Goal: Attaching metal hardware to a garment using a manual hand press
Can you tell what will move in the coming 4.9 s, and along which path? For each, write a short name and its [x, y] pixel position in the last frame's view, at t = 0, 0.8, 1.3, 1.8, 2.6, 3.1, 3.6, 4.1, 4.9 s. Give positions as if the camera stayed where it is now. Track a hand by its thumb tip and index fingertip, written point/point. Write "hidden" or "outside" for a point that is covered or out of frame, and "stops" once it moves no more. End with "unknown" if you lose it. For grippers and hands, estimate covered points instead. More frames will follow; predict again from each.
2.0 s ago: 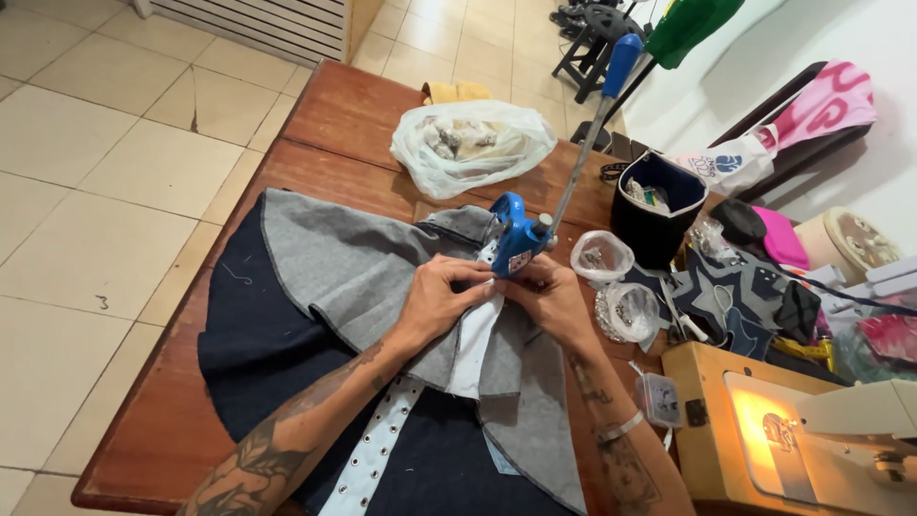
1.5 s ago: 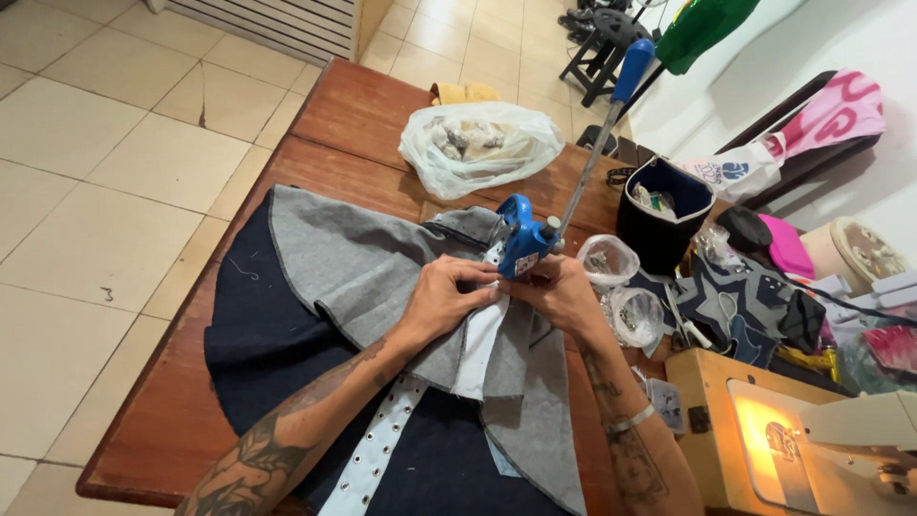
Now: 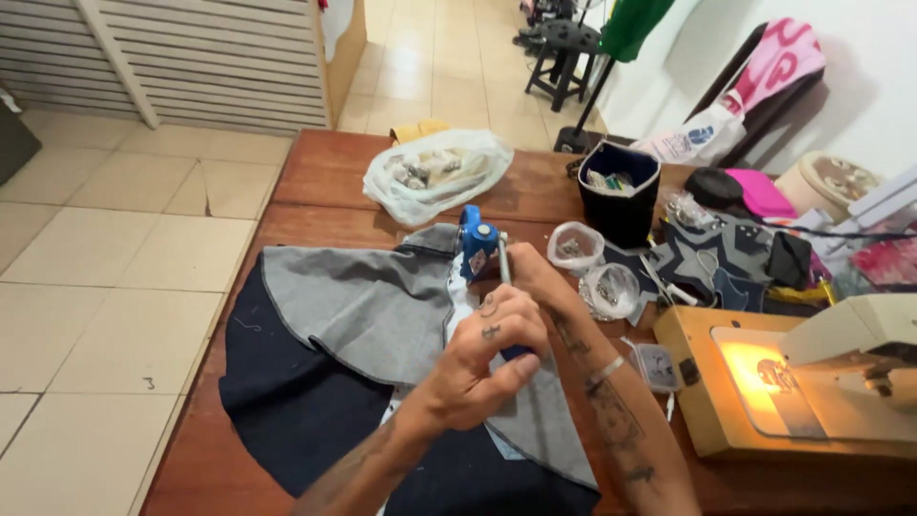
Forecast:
grey and navy denim garment: [394, 365] [394, 375] [417, 349] [400, 357] [398, 411] [422, 425] [425, 423] [399, 423] [398, 413]
blue-handled press lever: [510, 294] [507, 310] [509, 152] [517, 140] stops
left hand: [538, 355]/[538, 360] [522, 399]/[534, 379] [537, 45]/[539, 66] [441, 251]/[432, 241] [396, 362]/[401, 350] [449, 371]/[455, 347] [455, 364]/[450, 347] [447, 360]/[441, 343] [459, 330]/[457, 324]
right hand: [479, 285]/[486, 284] [492, 276]/[490, 254] [484, 263]/[496, 245] [502, 250]/[497, 246] [479, 346]/[480, 335] [530, 336]/[528, 328] [604, 297]/[600, 291] [488, 298]/[495, 284] [490, 303]/[504, 312]

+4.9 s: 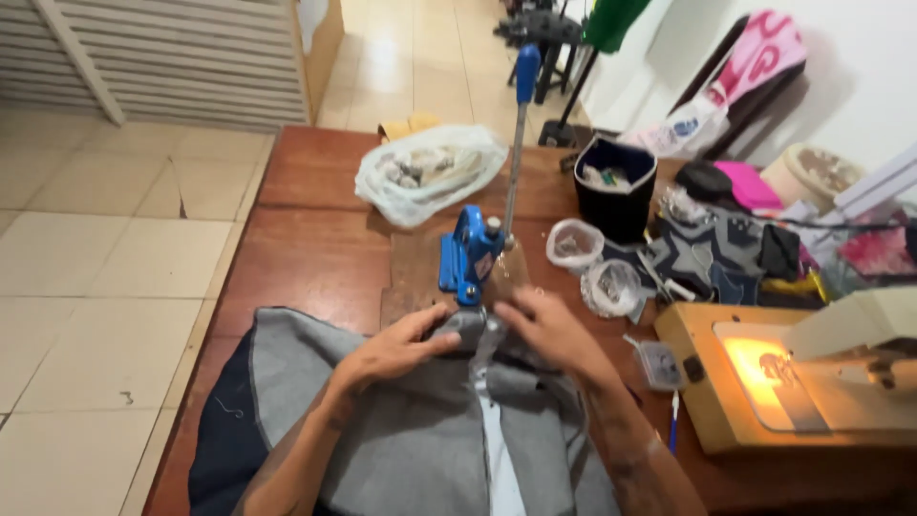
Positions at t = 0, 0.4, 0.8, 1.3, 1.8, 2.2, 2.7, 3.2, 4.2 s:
grey and navy denim garment: [408, 427] [414, 417] [411, 385] [410, 359] [422, 378] [421, 377] [427, 373] [420, 374] [428, 370]
left hand: [467, 338]/[464, 331] [442, 305]/[437, 305] [438, 254]/[430, 254] [451, 231]/[441, 228] [474, 321]/[442, 330] [457, 306]/[450, 319] [465, 285]/[461, 293] [459, 291]/[458, 308] [468, 288]/[468, 266]
right hand: [496, 307]/[509, 316] [493, 295]/[494, 299] [484, 262]/[483, 259] [485, 239]/[483, 231] [468, 326]/[507, 328] [475, 323]/[497, 323] [497, 290]/[515, 304] [477, 294]/[487, 277] [475, 298]/[477, 287]

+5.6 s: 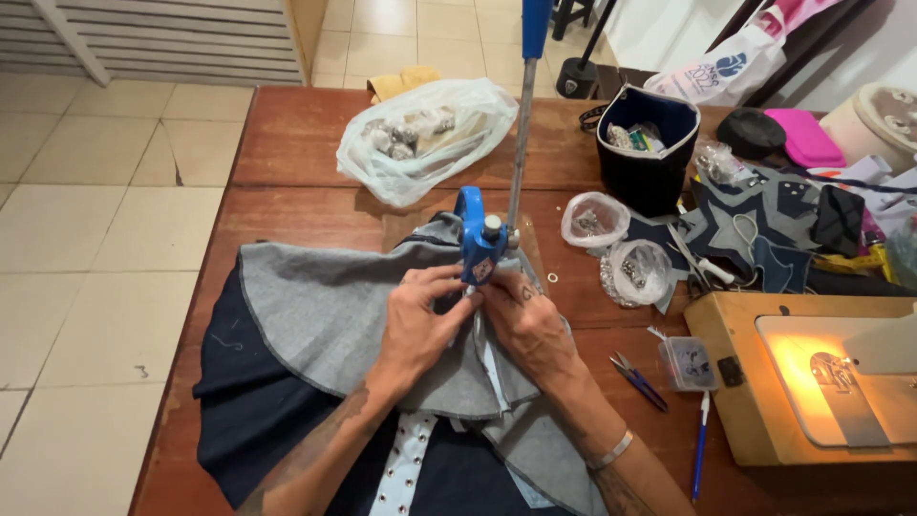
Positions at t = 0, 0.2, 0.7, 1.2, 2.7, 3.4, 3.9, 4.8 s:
grey and navy denim garment: [415, 384] [424, 384] [428, 381] [432, 363] [395, 395] [406, 390] [411, 392] [413, 395]
right hand: [480, 290]/[471, 280] [484, 308]/[476, 296] [534, 222]/[538, 221] [528, 219]/[534, 223] [470, 297]/[461, 293] [482, 299]/[476, 294] [491, 298]/[481, 297] [522, 258]/[520, 250]

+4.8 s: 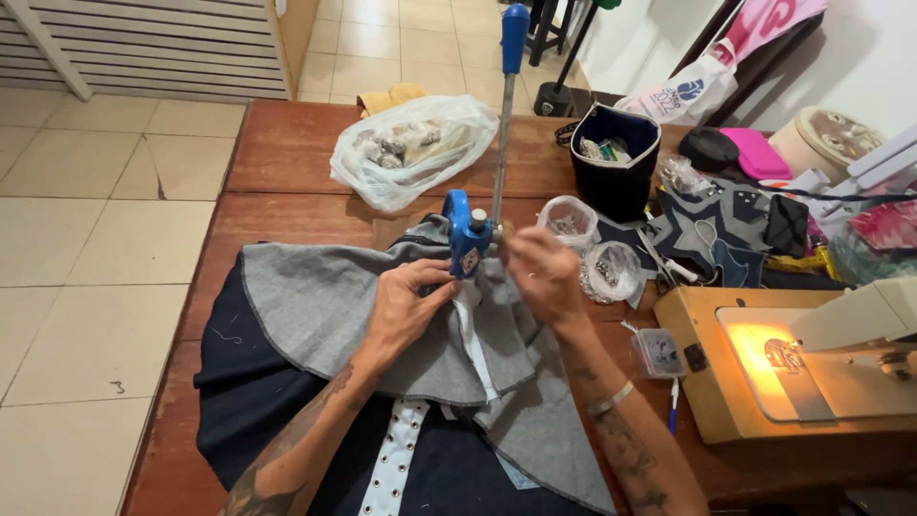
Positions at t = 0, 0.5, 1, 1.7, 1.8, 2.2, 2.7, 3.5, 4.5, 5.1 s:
grey and navy denim garment: [404, 380] [403, 381] [400, 381] [402, 381] [399, 380] [391, 378] [397, 377] [413, 367] [381, 432] [389, 407]
blue-handled press lever: [506, 115] [505, 115] [523, 223] [518, 301] [510, 314] [505, 329] [499, 337] [546, 150] stops
left hand: [459, 284]/[462, 278] [460, 286]/[461, 281] [458, 287]/[459, 280] [457, 298]/[458, 282] [455, 297]/[458, 281] [456, 295]/[461, 279] [455, 291]/[457, 278] [448, 272]/[413, 232] [362, 333]/[358, 299] [382, 245]/[381, 226]
right hand: [503, 251]/[502, 242] [522, 2]/[522, 3] [569, 155]/[521, 205] [552, 327]/[520, 373] [543, 366]/[517, 401] [512, 404]/[508, 436] [491, 445]/[491, 436] [474, 271]/[477, 255] [451, 357]/[473, 314] [495, 277]/[496, 254]

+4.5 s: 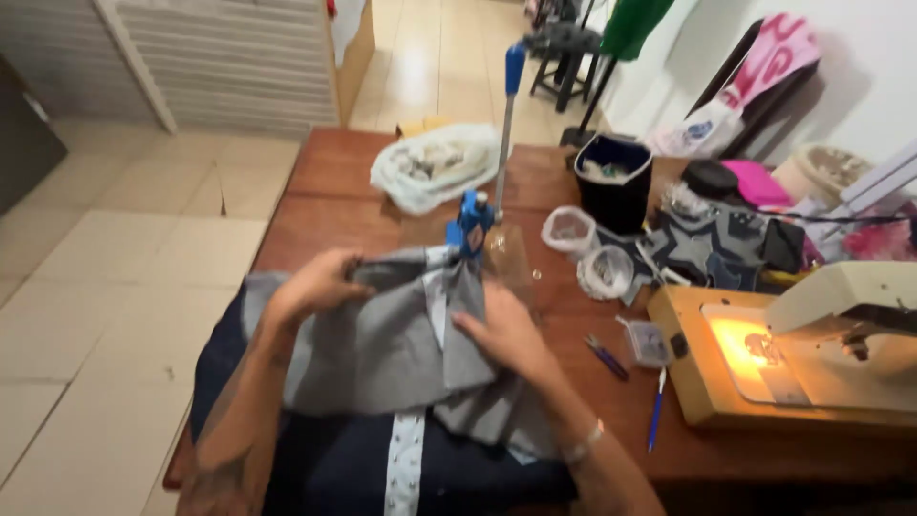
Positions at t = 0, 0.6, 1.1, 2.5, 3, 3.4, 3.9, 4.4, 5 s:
grey and navy denim garment: [390, 380] [399, 368] [391, 394] [381, 326] [468, 392] [452, 409] [455, 394] [450, 384] [460, 380]
left hand: [379, 300]/[378, 274] [400, 234]/[400, 219] [287, 339]/[277, 347] [156, 154]/[101, 121] [309, 273]/[295, 267] [360, 305]/[346, 296] [445, 321]/[449, 307] [458, 309]/[435, 268] [454, 310]/[439, 292]
right hand: [449, 313]/[470, 282] [492, 256]/[493, 236] [486, 384]/[469, 364] [610, 194]/[596, 199] [586, 280]/[595, 263] [546, 303]/[562, 300] [495, 369]/[481, 336] [650, 282]/[658, 271] [680, 280]/[677, 273]

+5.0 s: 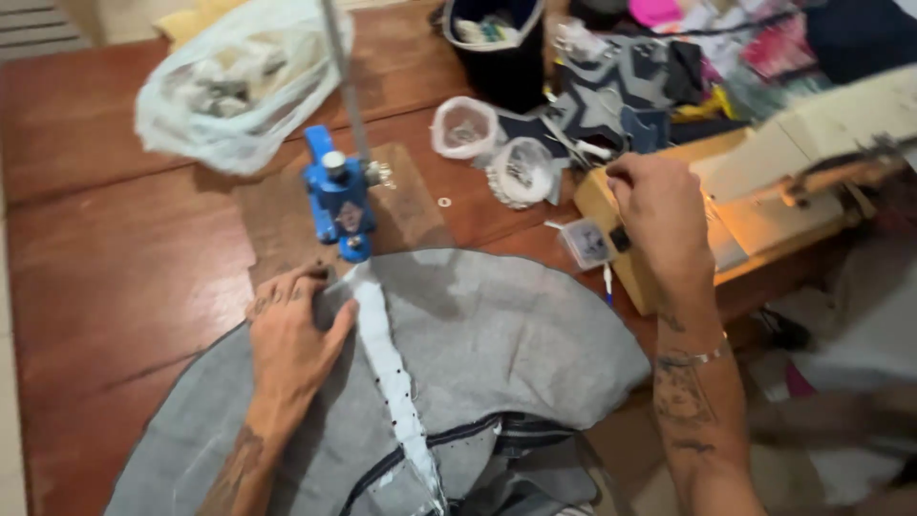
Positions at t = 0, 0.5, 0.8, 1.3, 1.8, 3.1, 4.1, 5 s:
grey and navy denim garment: [394, 387] [397, 386] [397, 378] [383, 390] [378, 419] [404, 422] [383, 431] [381, 436]
purple thread snips: [533, 258] [533, 258] [533, 258] [532, 242] [629, 197] [452, 347] [446, 359] [422, 366]
small clear plastic box: [585, 244] [575, 232] [528, 200] stops
blue and white pen: [608, 284] [587, 266] [573, 254] [594, 276] stops
left hand: [355, 303]/[327, 287] [346, 307]/[323, 299] [337, 308]/[315, 304] [346, 306]/[319, 287] [336, 311]/[259, 277] [361, 354]/[356, 335] [370, 368]/[347, 342] [376, 374]/[351, 350]
right hand: [609, 180]/[604, 171] [570, 280]/[572, 269] [558, 277]/[558, 262] [510, 253]/[532, 256] [623, 202]/[633, 189] [412, 351]/[422, 357] [420, 384]/[440, 367] [402, 387]/[430, 384]

